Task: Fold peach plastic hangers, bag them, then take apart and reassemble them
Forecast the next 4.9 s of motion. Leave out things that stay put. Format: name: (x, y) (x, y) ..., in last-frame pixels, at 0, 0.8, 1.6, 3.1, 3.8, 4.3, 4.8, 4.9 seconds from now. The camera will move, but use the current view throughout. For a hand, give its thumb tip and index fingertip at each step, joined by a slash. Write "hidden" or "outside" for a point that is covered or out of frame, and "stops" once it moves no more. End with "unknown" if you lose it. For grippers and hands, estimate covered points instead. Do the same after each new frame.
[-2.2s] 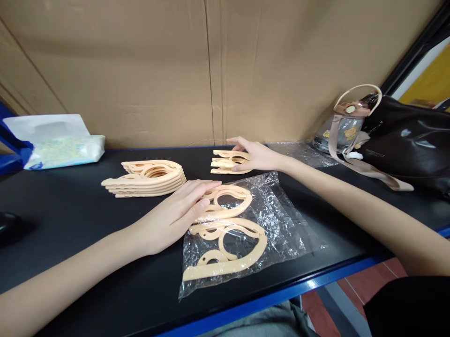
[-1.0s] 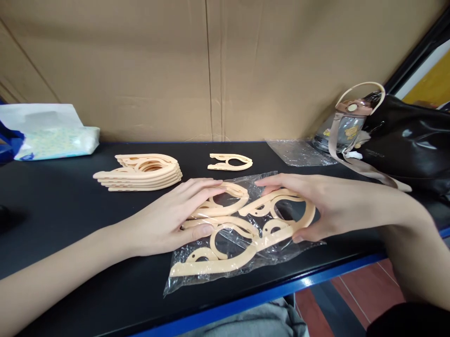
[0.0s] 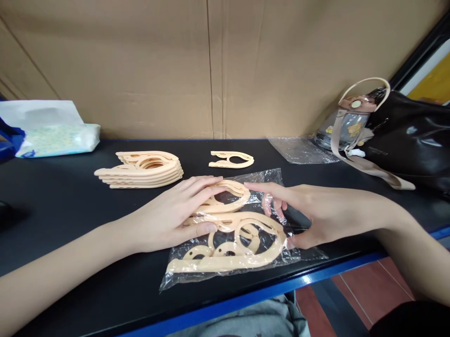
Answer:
clear plastic bag of peach hangers: (236, 232) (239, 227) (242, 215) (236, 221) stops
folded peach plastic hanger: (239, 242) (219, 242) (218, 236) stops
folded peach plastic hanger: (232, 159) (232, 159) (232, 159) (299, 161) (271, 181) (247, 197) (233, 203) (228, 204)
left hand: (215, 225)/(228, 191) (209, 277)/(238, 208) (231, 254)/(240, 198) (210, 209)/(221, 185) (211, 209)/(223, 185) (213, 211)/(225, 187) (215, 217)/(234, 193) (215, 217)/(234, 193)
right hand: (285, 247)/(240, 183) (258, 243)/(227, 186) (262, 200)/(244, 161) (305, 171)/(290, 140) unknown

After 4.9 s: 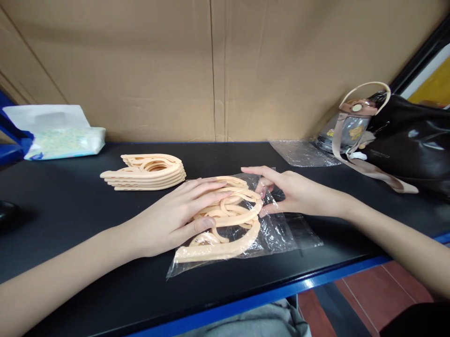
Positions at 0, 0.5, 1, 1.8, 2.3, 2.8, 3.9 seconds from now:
clear plastic bag of peach hangers: (237, 225) (236, 225) (234, 220) (229, 218) (226, 216) (226, 217) (229, 220)
folded peach plastic hanger: (231, 207) (223, 210) (220, 207) (221, 207) (218, 206) (220, 207) (232, 199)
left hand: (218, 219)/(236, 196) (218, 231)/(234, 188) (218, 226)/(231, 186) (207, 196)/(226, 177) (198, 176)/(218, 173) (200, 177)/(216, 173) (205, 189)/(219, 176)
right hand: (260, 215)/(241, 170) (254, 216)/(237, 175) (250, 214)/(238, 172) (241, 225)/(231, 175) (239, 220)/(231, 176) (235, 226)/(228, 178) (253, 196)/(243, 160)

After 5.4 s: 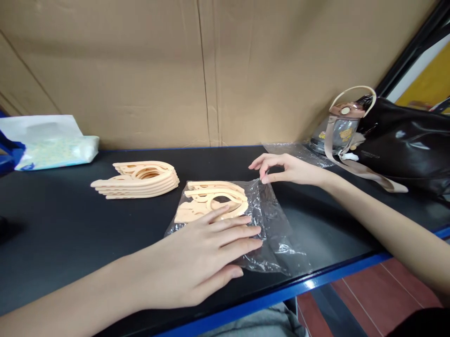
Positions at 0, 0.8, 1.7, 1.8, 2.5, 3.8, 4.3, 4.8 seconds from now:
clear plastic bag of peach hangers: (236, 223) (229, 224) (227, 222) (227, 220) (227, 220) (227, 217) stops
left hand: (245, 271)/(265, 245) (247, 259)/(272, 256) (244, 269)/(243, 274) (241, 257)/(251, 259) (241, 255)/(249, 205) (242, 250)/(241, 208) (242, 249)/(241, 208) (242, 244)/(239, 206)
right hand: (262, 183)/(263, 183) (236, 187)/(240, 185) (237, 186)/(239, 180) (237, 186)/(240, 187) (235, 191)/(239, 188) (237, 189)/(225, 180) (237, 188)/(225, 181) (238, 191)/(223, 171)

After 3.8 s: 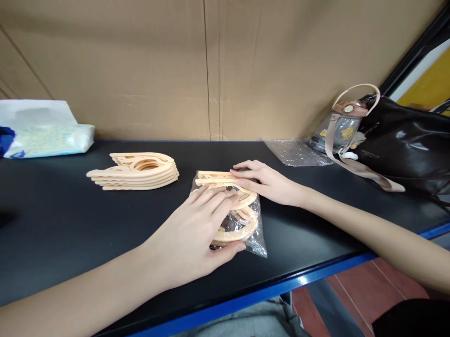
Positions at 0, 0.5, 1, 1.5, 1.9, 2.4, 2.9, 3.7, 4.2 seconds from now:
clear plastic bag of peach hangers: (228, 211) (228, 211) (227, 207) (219, 156) (217, 150) stops
clear plastic bag: (297, 153) (297, 153) (297, 153) (297, 153) (292, 149) (293, 204) (270, 232) (237, 223) (234, 218)
left hand: (242, 243)/(242, 202) (242, 242)/(241, 202) (242, 237)/(240, 201) (233, 170)/(226, 159) (234, 165)/(229, 150) (252, 210)/(256, 185) (237, 229)/(241, 212) (211, 234)/(212, 192) (210, 228)/(206, 186)
right hand: (238, 183)/(226, 174) (238, 183)/(226, 175) (239, 185)/(224, 164) (262, 158)/(258, 144) (281, 155)/(287, 151) (279, 178)/(268, 189) (292, 198)/(284, 205) (257, 195)/(264, 201) (258, 171)/(250, 168)

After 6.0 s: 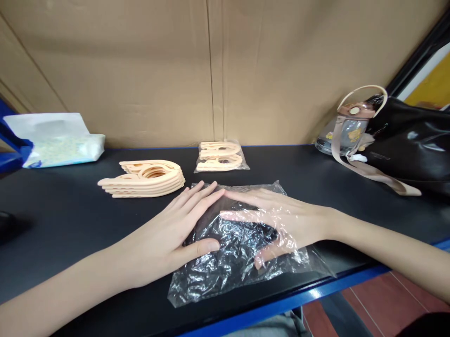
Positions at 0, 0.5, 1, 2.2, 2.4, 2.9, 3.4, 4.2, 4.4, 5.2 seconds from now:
folded peach plastic hanger: (144, 172) (144, 172) (144, 172) (201, 147) (263, 161) (295, 197) (286, 196) (256, 198) (241, 193) (216, 196)
left hand: (220, 241)/(224, 191) (219, 238)/(218, 189) (217, 234)/(217, 190) (211, 236)/(212, 193) stops
right hand: (258, 269)/(218, 216) (254, 228)/(235, 212) (269, 150)/(279, 172) (208, 163)/(193, 123) (265, 179)/(252, 140) (301, 212)/(277, 174) (288, 211)/(271, 167) (280, 206)/(262, 173) (264, 201)/(254, 171) (255, 197)/(241, 173)

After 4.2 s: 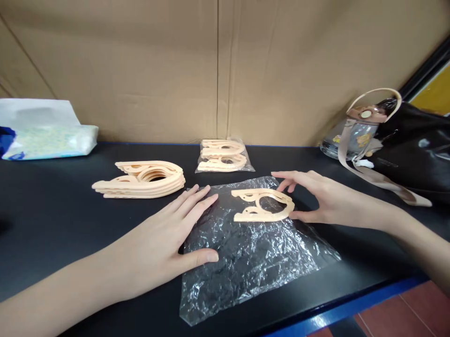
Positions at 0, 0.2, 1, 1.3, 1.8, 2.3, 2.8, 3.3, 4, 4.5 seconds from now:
clear plastic bag: (252, 248) (253, 247) (246, 245) (247, 247) (248, 237) (248, 231) (247, 230) (249, 235) (249, 241) (249, 241)
folded peach plastic hanger: (264, 205) (248, 199) (222, 202) stops
left hand: (220, 252)/(218, 195) (220, 252)/(218, 195) (212, 256)/(215, 188) (222, 257)/(231, 203) (220, 253)/(229, 235) (214, 252)/(228, 229) (211, 255)/(229, 236) (214, 252)/(230, 221) stops
right hand: (288, 213)/(270, 176) (271, 208)/(261, 174) (263, 203)/(247, 176) (263, 211)/(248, 176) (267, 216)/(251, 188) (271, 216)/(251, 189) (272, 213)/(249, 186) (284, 182)/(272, 168) (253, 150)/(245, 144) (227, 159)/(224, 145)

